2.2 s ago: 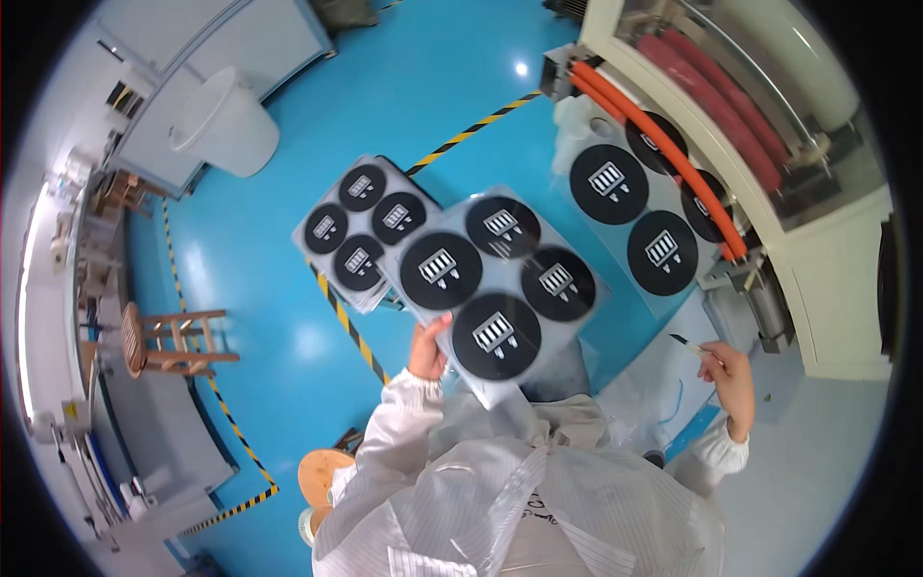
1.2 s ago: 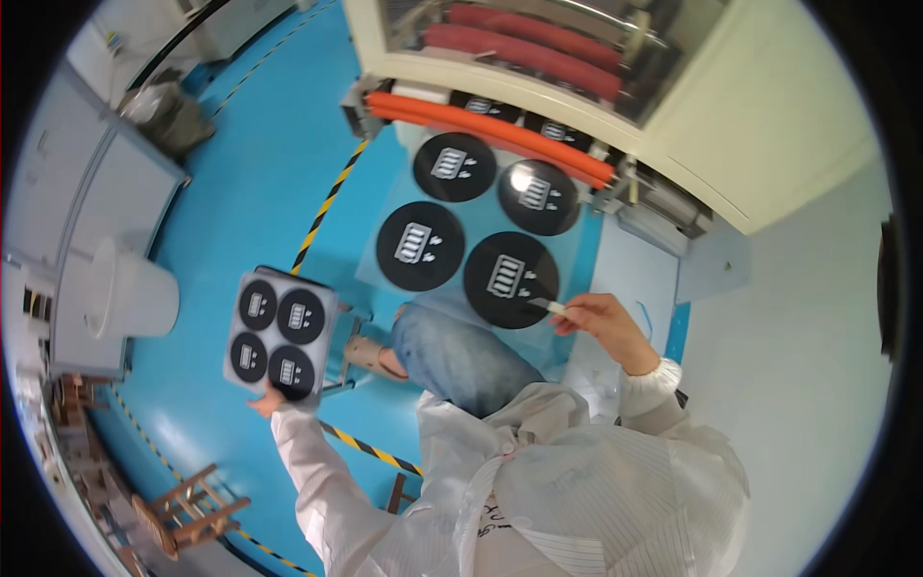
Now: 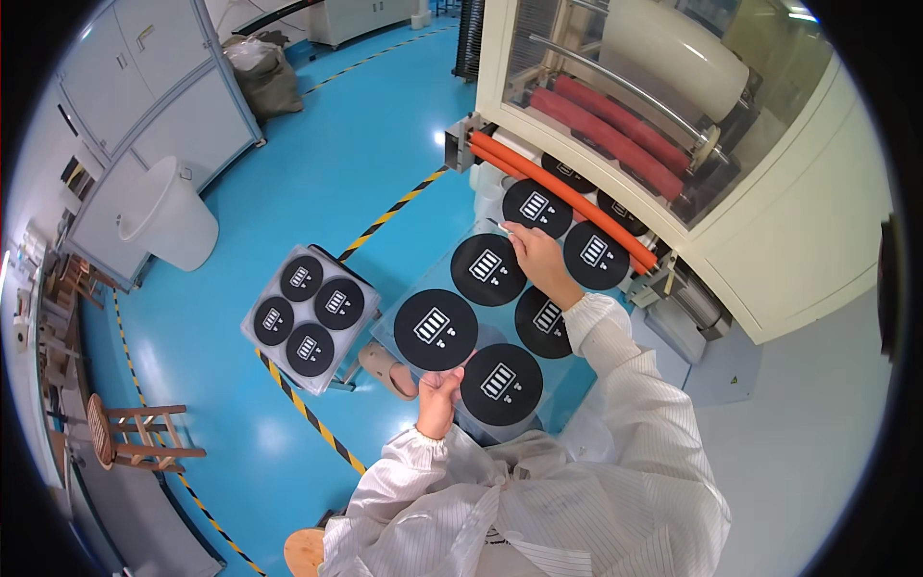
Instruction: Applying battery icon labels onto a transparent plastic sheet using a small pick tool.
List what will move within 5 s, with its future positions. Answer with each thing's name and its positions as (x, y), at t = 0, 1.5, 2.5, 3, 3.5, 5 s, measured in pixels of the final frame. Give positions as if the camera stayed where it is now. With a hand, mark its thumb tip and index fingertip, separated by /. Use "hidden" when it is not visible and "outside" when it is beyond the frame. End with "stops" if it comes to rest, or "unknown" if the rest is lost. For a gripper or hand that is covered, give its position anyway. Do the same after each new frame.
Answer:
small knife with white handle: (502, 226) (610, 308) (592, 176) (532, 147) (637, 225) (656, 238)
clear sheets with four black battery discs: (493, 326) (472, 330) (544, 255) (540, 258) (531, 268) (582, 195)
left hand: (460, 368)/(462, 361) (445, 370)/(447, 352) (525, 297)/(511, 275) (522, 292)/(509, 272) (510, 308)/(495, 289) (575, 214)/(569, 211)
right hand: (515, 238)/(507, 227) (624, 315)/(613, 314) (602, 190)/(597, 175) (547, 156)/(536, 150) (652, 232)/(640, 224) (678, 244)/(669, 249)

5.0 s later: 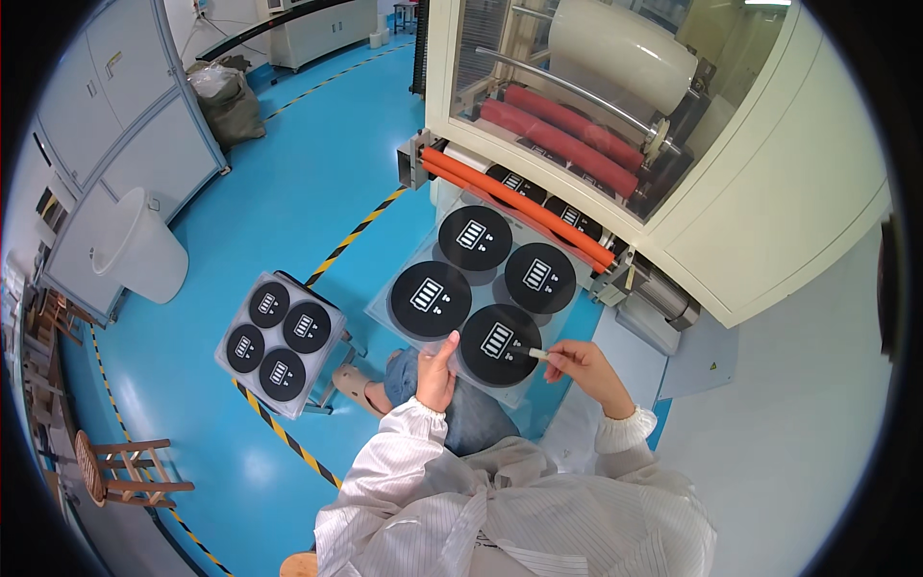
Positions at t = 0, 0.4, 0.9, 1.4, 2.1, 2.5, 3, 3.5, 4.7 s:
small knife with white handle: (532, 352) (514, 234) (464, 207) (506, 233) (594, 293) (580, 293) (581, 306) (530, 160) (501, 172)
clear sheets with four black battery discs: (486, 291) (481, 298) (475, 301) (476, 308) (473, 307) (492, 277) (530, 228) (519, 247) (511, 261)
left hand: (455, 334)/(454, 327) (450, 349)/(443, 330) (449, 353)/(436, 334) (439, 364)/(423, 342) (442, 359)/(429, 339) (460, 332)/(457, 317) (487, 282)/(486, 271) (486, 306)/(479, 284) (472, 324)/(466, 301)
right hand: (553, 357)/(546, 360) (524, 244)/(518, 232) (477, 213)/(468, 206) (521, 236)/(514, 235) (608, 296)/(598, 298) (601, 295)/(592, 304) (600, 303)/(593, 313) (541, 168)/(533, 157) (515, 173)/(506, 173)

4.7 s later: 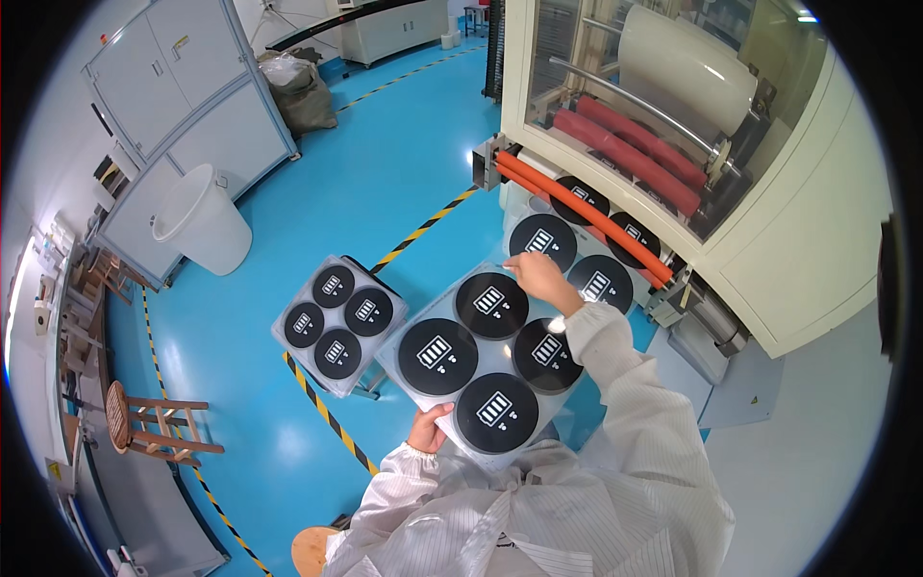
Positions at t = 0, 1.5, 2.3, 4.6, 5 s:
small knife with white handle: (502, 265) (626, 399) (555, 202) (687, 253) (615, 154)
clear sheets with four black battery discs: (495, 356) (560, 289) (551, 306) (618, 240) (611, 250)
left hand: (448, 408)/(450, 385) (493, 348)/(501, 334) (506, 367)/(501, 338) (578, 294)/(574, 276) (573, 305)/(567, 283)
right hand: (514, 269)/(508, 266) (644, 393)/(628, 403) (567, 212)/(558, 202) (697, 271)/(689, 271) (626, 164)/(616, 154)

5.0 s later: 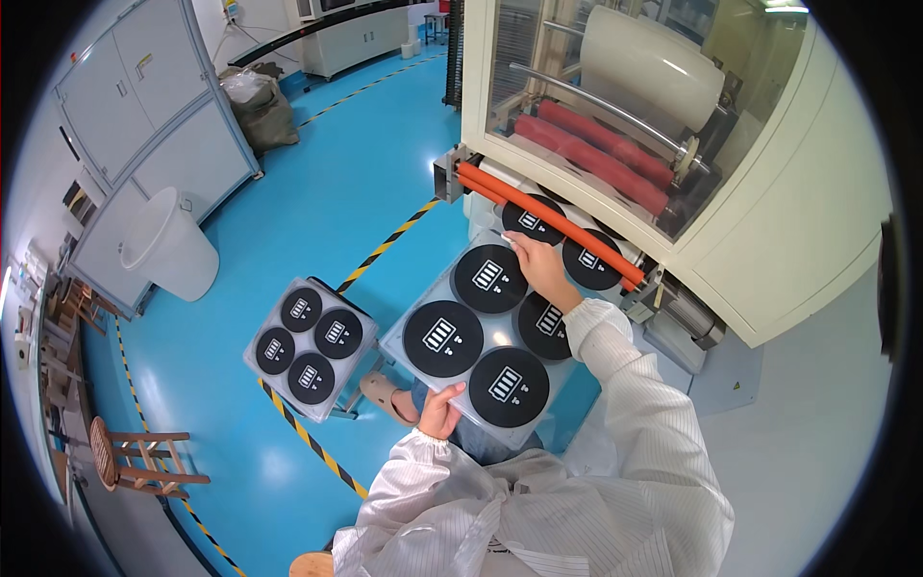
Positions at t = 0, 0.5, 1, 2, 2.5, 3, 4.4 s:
small knife with white handle: (505, 237) (484, 238) (480, 244) (604, 327) (597, 340) (546, 198) (650, 306)
clear sheets with four black battery discs: (499, 332) (495, 335) (495, 338) (532, 300) (559, 259) (550, 276) (522, 297)
left hand: (459, 387)/(458, 363) (457, 394)/(452, 369) (449, 399)/(445, 376) (479, 347)/(487, 336) (506, 318)/(507, 305) (502, 345)/(500, 323) (469, 355)/(474, 338)
right hand: (516, 246)/(507, 235) (500, 248)/(490, 239) (493, 250)/(486, 247) (618, 330)/(606, 333) (615, 337)/(605, 342) (554, 210)/(548, 201) (663, 305)/(659, 307)

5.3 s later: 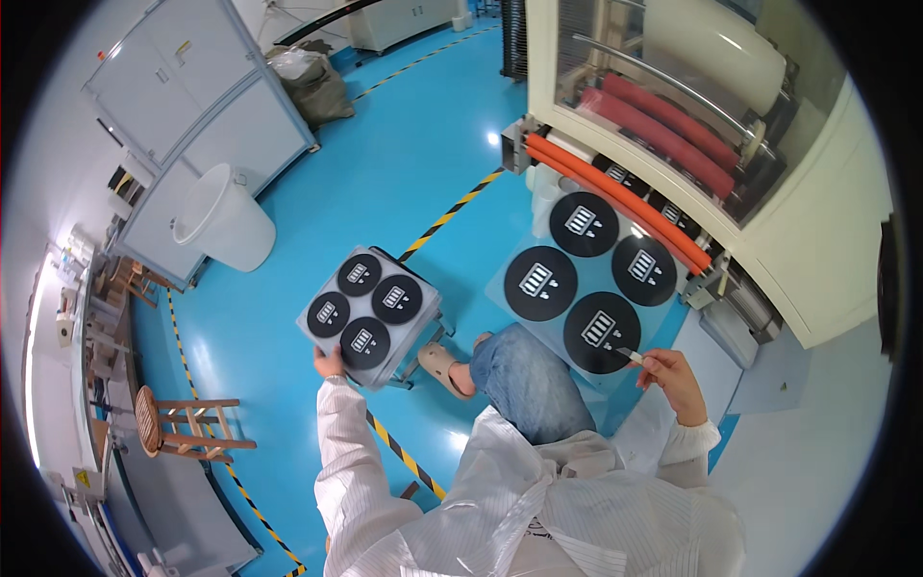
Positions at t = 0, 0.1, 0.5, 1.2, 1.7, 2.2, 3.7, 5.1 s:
small knife with white handle: (632, 355) (624, 356) (615, 378) (560, 219) (536, 226) (650, 344) (612, 219) (690, 348)
clear sheets with four black battery discs: (591, 274) (591, 274) (600, 281) (565, 323) (558, 335) (542, 344) (588, 282) (584, 304)
left hand: (338, 346)/(317, 346) (341, 352)/(310, 355) (496, 357)/(519, 330) (520, 368)/(523, 358) (507, 381)/(510, 374) (488, 396)/(491, 380) (540, 340)/(539, 323) (503, 370)/(508, 357)
right hand: (648, 357)/(636, 361) (645, 361)/(633, 366) (636, 377)/(626, 381) (572, 233)/(566, 221) (549, 234)/(541, 229) (662, 347)/(658, 349) (624, 232)/(618, 220) (707, 349)/(698, 349)

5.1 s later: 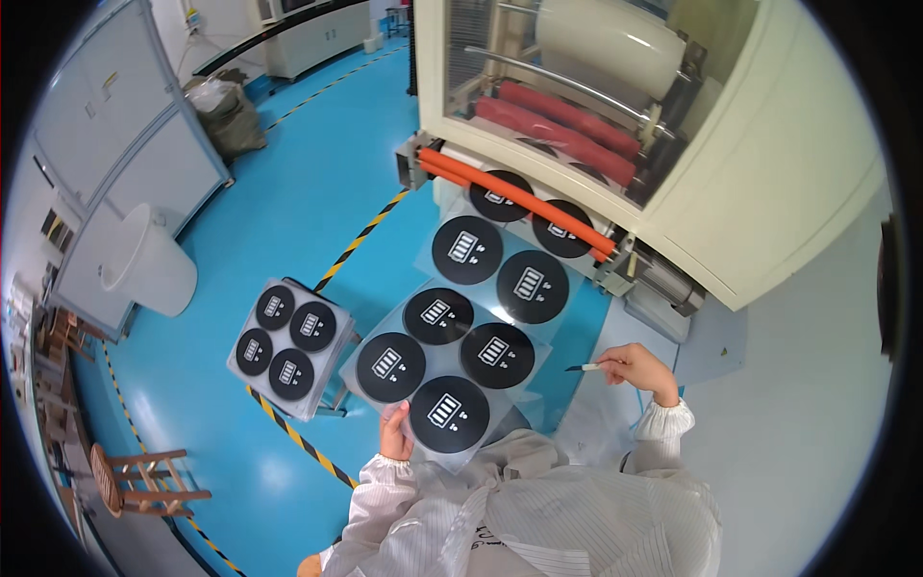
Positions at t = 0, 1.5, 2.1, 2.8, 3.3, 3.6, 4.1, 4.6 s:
small knife with white handle: (586, 368) (512, 242) (452, 229) (469, 248) (584, 323) (569, 320) (555, 317) (576, 279)
clear sheets with four black battery discs: (444, 362) (479, 306) (465, 329) (461, 339) (451, 342) (461, 329) (503, 255) (505, 232)
left hand: (407, 405)/(411, 392) (450, 353)/(446, 338) (438, 377)/(433, 362) (428, 388)/(420, 373) (416, 385)/(410, 370) (427, 371)/(422, 358) (450, 281)/(471, 290) (456, 271)/(469, 270)
right hand: (603, 367)/(595, 367) (522, 251)/(514, 238) (466, 238)/(458, 229) (478, 250)/(472, 248) (596, 330)/(590, 333) (585, 322)/(574, 326) (571, 328)/(557, 335) (592, 285)/(584, 294)

